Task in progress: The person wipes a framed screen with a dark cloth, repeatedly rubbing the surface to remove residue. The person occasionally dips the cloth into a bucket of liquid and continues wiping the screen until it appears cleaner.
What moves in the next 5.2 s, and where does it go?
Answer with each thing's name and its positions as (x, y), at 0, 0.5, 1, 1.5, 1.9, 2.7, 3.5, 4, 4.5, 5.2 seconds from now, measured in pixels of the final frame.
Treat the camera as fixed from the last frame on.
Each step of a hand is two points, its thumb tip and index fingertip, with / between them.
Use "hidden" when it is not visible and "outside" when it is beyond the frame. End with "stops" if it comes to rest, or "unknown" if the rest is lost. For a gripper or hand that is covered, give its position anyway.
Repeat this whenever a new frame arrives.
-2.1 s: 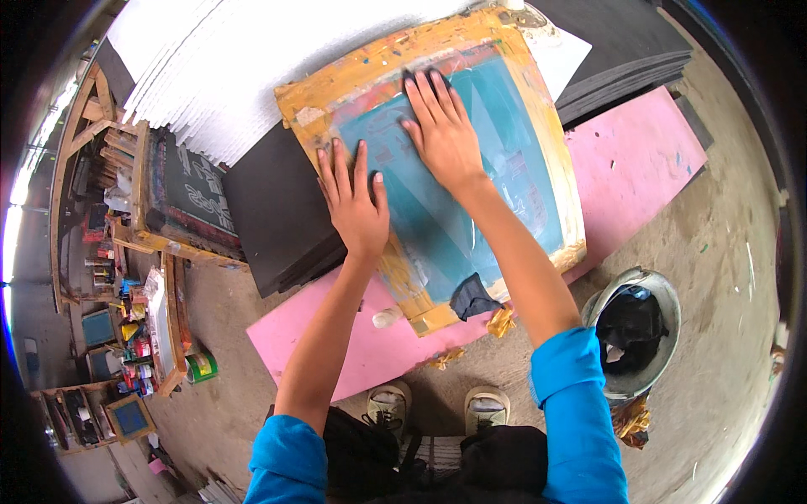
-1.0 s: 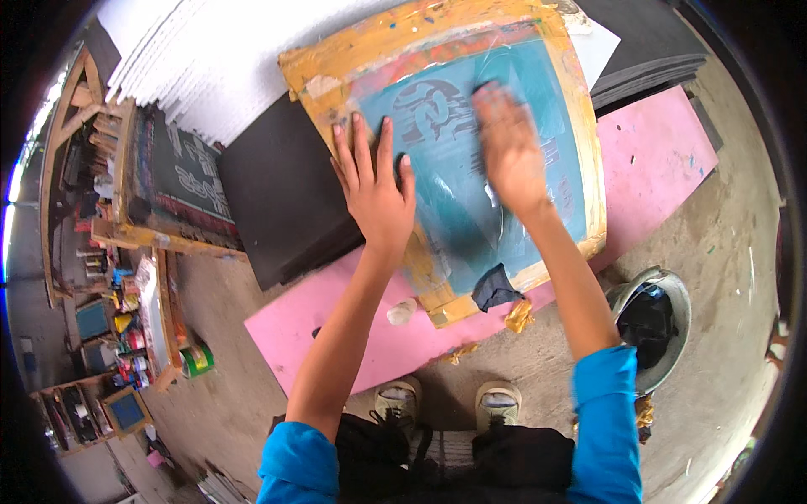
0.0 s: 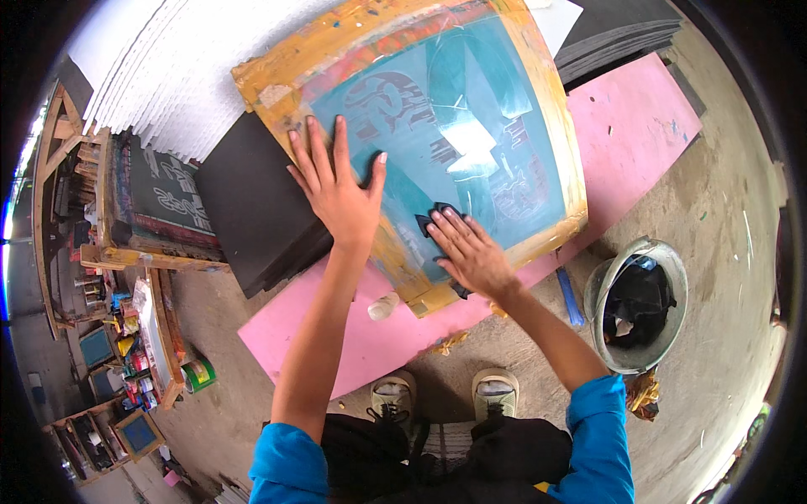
small black cloth: (439, 219) (445, 187) (443, 99) (430, 19) (378, 77) (459, 140) (468, 264) (420, 278) (411, 320) (411, 320)
dark grey cloth: (460, 290) (460, 290) (460, 290) (460, 290) (460, 290) (460, 290) (460, 290) (489, 281) (465, 275) (509, 283)
small translucent plastic bottle: (383, 306) (383, 306) (383, 306) (383, 306) (383, 306) (383, 306) (383, 306) (388, 299) (391, 292) (449, 327)
left hand: (376, 153)/(344, 119) (370, 154)/(347, 118) (394, 164)/(367, 116) (361, 157)/(335, 123) (334, 168)/(321, 133) (410, 188)/(409, 135) (445, 293)/(454, 237) (413, 272)/(431, 250) (397, 298)/(386, 275) (479, 347)/(457, 279)
right hand: (437, 260)/(429, 217) (430, 238)/(435, 188) (434, 142)/(427, 105) (411, 68)/(429, 19) (395, 125)/(373, 88) (430, 191)/(453, 141) (479, 257)/(482, 236) (498, 283)/(493, 260) (465, 266)/(469, 258) (526, 247)/(510, 227)

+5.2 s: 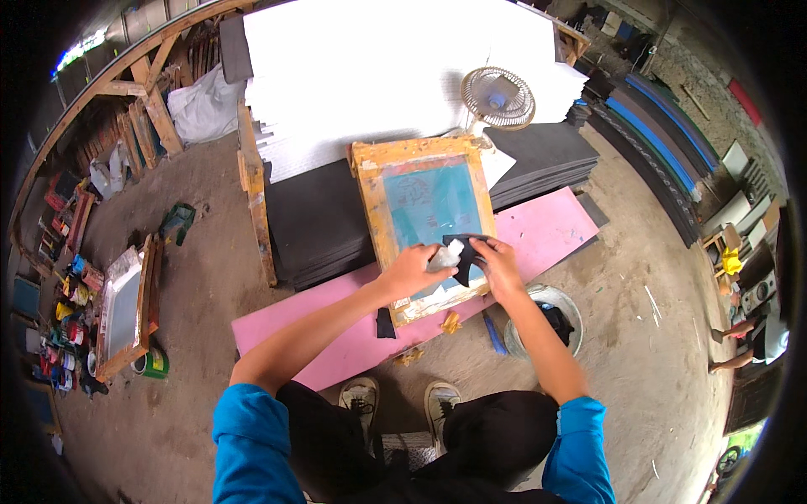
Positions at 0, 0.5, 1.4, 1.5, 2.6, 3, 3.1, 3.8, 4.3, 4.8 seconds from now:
dark grey cloth: (465, 255) (460, 273) (504, 252) (500, 247) (474, 215) (461, 239) (475, 212) (469, 211) (482, 222) (488, 248)
small translucent plastic bottle: (445, 257) (448, 265) (427, 325) stops
left hand: (455, 275)/(443, 255) (446, 280)/(437, 263) (421, 306)/(418, 283) (420, 290)/(416, 267) (417, 258)/(419, 232) stops
right hand: (472, 241)/(465, 237) (465, 258)/(460, 256) (500, 257)/(502, 255) (490, 252)/(493, 248) (440, 229)/(461, 207) (434, 253)/(446, 229) (445, 225)/(462, 205) (431, 217)/(456, 199) (449, 227)/(473, 212) (456, 251)/(485, 238)

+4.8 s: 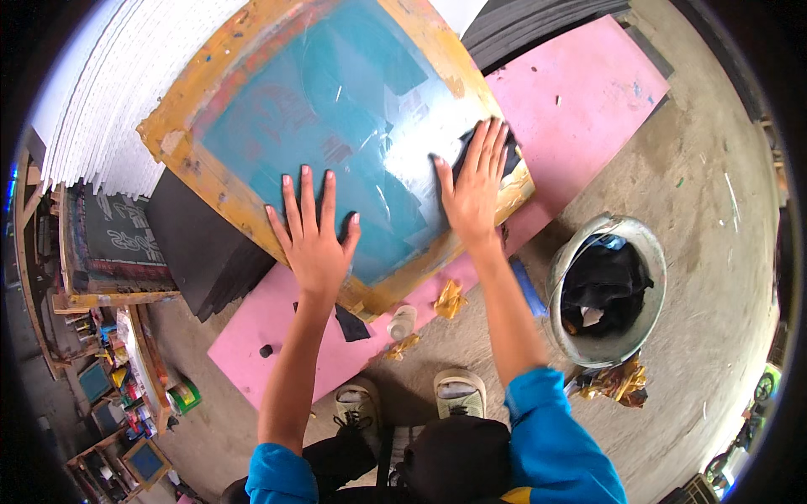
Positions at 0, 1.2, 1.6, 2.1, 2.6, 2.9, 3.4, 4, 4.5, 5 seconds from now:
dark grey cloth: (489, 151) (413, 113) (432, 220) (392, 184) (443, 224) (426, 77) (450, 91) (418, 76) (452, 98) (371, 232)
right hand: (429, 167)/(482, 128) (374, 159)/(386, 104) (409, 249)/(417, 202) (379, 206)/(377, 160) (420, 240)/(437, 196) (374, 118)/(410, 66) (394, 131)/(421, 81) (376, 110)/(399, 62) (403, 117)/(447, 72) (384, 250)/(358, 231)

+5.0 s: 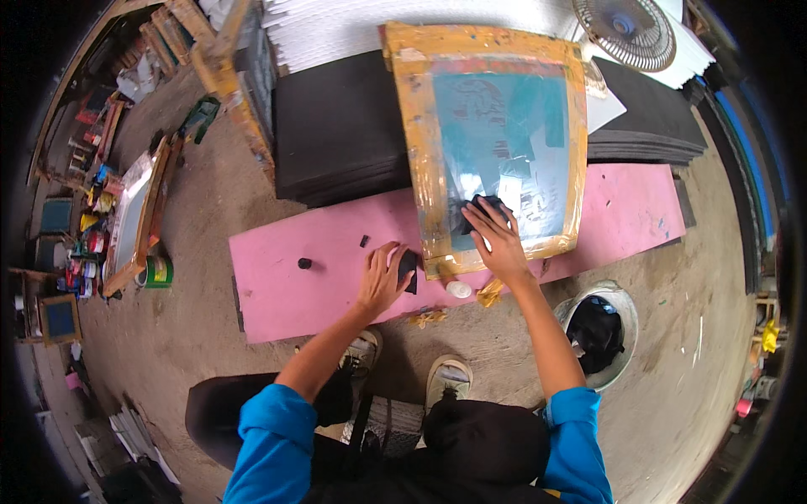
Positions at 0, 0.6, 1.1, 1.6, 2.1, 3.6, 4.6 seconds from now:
small black cloth: (409, 270) (444, 246) (559, 159) (549, 145) (566, 159) (555, 189) (523, 209)
dark grey cloth: (483, 214) (549, 260) stops
left hand: (412, 272)/(408, 244) (452, 246)/(441, 224) (450, 167)/(456, 142) (459, 167)/(457, 143) (461, 168)/(459, 146) (452, 187)/(475, 168) (453, 193)/(481, 174)
right hand: (472, 234)/(464, 211) (465, 226)/(461, 222) (549, 157)/(564, 152) (509, 166)/(536, 140) (520, 168)/(552, 148) (510, 190)/(552, 176) (489, 216)/(518, 192)

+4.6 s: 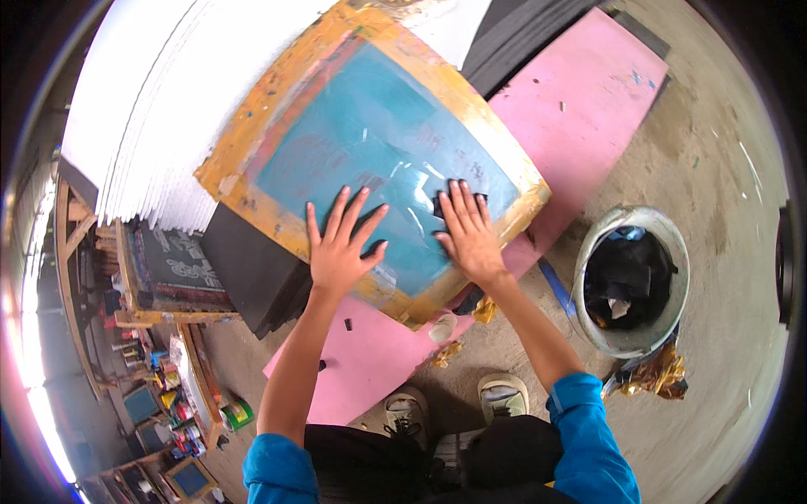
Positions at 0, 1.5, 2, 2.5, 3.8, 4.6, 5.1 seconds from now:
small black cloth: (459, 204) (470, 147) (449, 182) (442, 182) (496, 173) (472, 226) (494, 180)
right hand: (438, 229)/(446, 186) (468, 155)/(465, 147) (439, 212)/(436, 175) (426, 212)/(426, 171) (471, 199)/(488, 166) (449, 252)/(465, 214) (499, 180)/(507, 174)

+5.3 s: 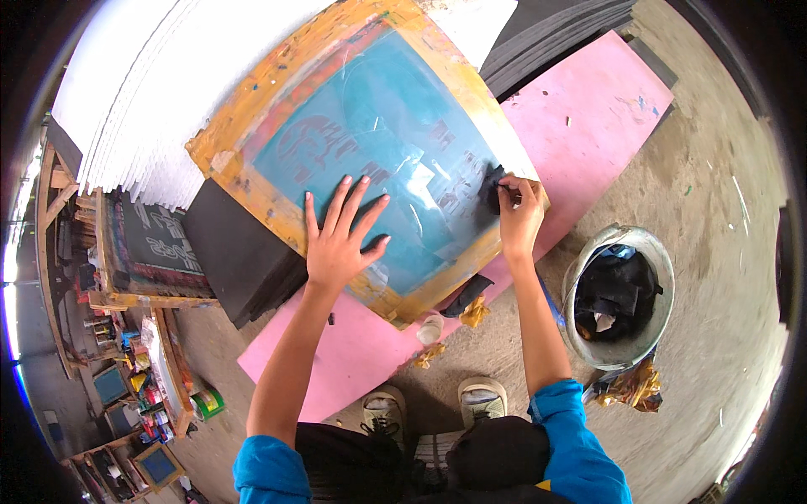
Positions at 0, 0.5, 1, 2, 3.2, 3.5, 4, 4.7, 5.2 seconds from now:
small black cloth: (496, 189) (455, 228) (467, 209) (481, 201) (456, 175) (465, 181) (455, 213) (498, 292) (465, 282)
left hand: (381, 235)/(387, 197) (380, 235)/(386, 197) (381, 235)/(385, 196) (379, 233)/(381, 194) (383, 238)/(383, 201) (385, 236)/(385, 196) (398, 238)/(394, 202) (470, 275)/(466, 248) (465, 265)/(465, 249)
right hand: (498, 191)/(505, 184) (468, 228)/(462, 225) (478, 212)/(474, 209) (469, 229)/(477, 195) (436, 227)/(454, 185) (445, 221)/(461, 180) (463, 225)/(452, 205) (522, 287)/(527, 266) (591, 249)/(583, 246)

